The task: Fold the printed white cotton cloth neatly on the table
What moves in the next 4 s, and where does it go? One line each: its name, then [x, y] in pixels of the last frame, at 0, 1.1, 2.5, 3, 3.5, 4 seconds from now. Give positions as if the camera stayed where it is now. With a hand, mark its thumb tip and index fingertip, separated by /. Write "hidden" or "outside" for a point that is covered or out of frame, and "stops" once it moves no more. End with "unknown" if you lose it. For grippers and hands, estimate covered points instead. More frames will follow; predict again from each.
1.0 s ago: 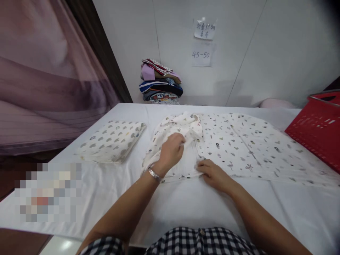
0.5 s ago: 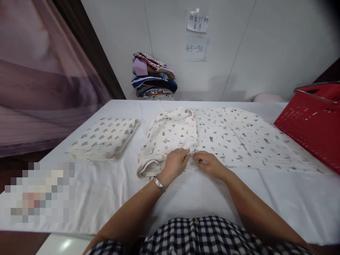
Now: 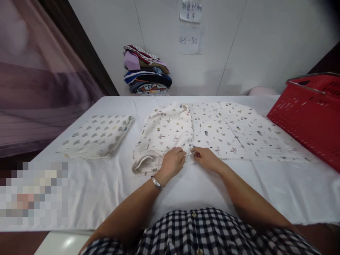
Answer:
printed white cotton cloth: [207, 132] [207, 131] [208, 132] [207, 132] [207, 133] [197, 135]
left hand: [184, 156]/[186, 158] [189, 161]/[191, 159] [189, 158]/[192, 156] [185, 160]/[189, 158] [179, 161]/[186, 159] [119, 141]/[122, 138]
right hand: [196, 157]/[191, 154] [194, 163]/[196, 164] [189, 152]/[193, 158] [188, 153]/[194, 158] [190, 148]/[188, 152] [196, 112]/[193, 110]

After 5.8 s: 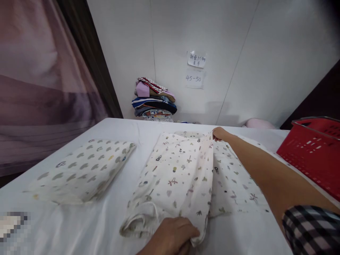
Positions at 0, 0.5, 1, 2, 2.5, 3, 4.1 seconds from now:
printed white cotton cloth: [212, 174] [199, 171] [205, 174] [208, 167] [206, 169] [203, 172] [197, 175]
right hand: [208, 133]/[210, 135] [192, 108]/[189, 108] [203, 138]/[203, 138] outside unknown

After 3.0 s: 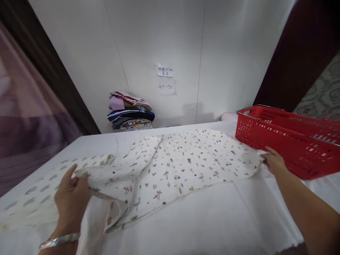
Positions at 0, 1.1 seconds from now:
printed white cotton cloth: [175, 164] [163, 165]
left hand: [87, 174]/[77, 165] [150, 157]/[157, 163]

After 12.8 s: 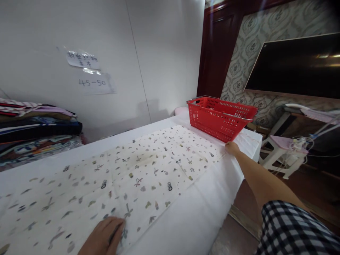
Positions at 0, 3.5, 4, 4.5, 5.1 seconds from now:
printed white cotton cloth: [120, 181] [114, 207] [102, 215] [107, 209] [107, 216]
left hand: [121, 228]/[123, 223] outside outside outside unknown

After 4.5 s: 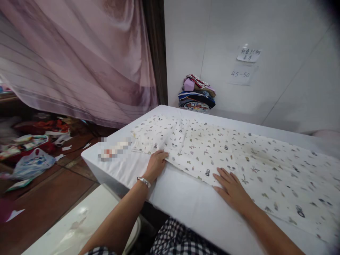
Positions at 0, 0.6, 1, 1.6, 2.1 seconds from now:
printed white cotton cloth: [226, 152] [223, 156] [222, 156] [215, 154] [224, 155]
left hand: [163, 159]/[169, 155] [159, 159]/[165, 155] [160, 158]/[164, 152] [198, 159]/[197, 151] [207, 172]/[206, 168]
right hand: [215, 188]/[213, 175] [211, 184]/[208, 170] [214, 183]/[212, 172] [240, 171]/[241, 162] [251, 194]/[246, 185]

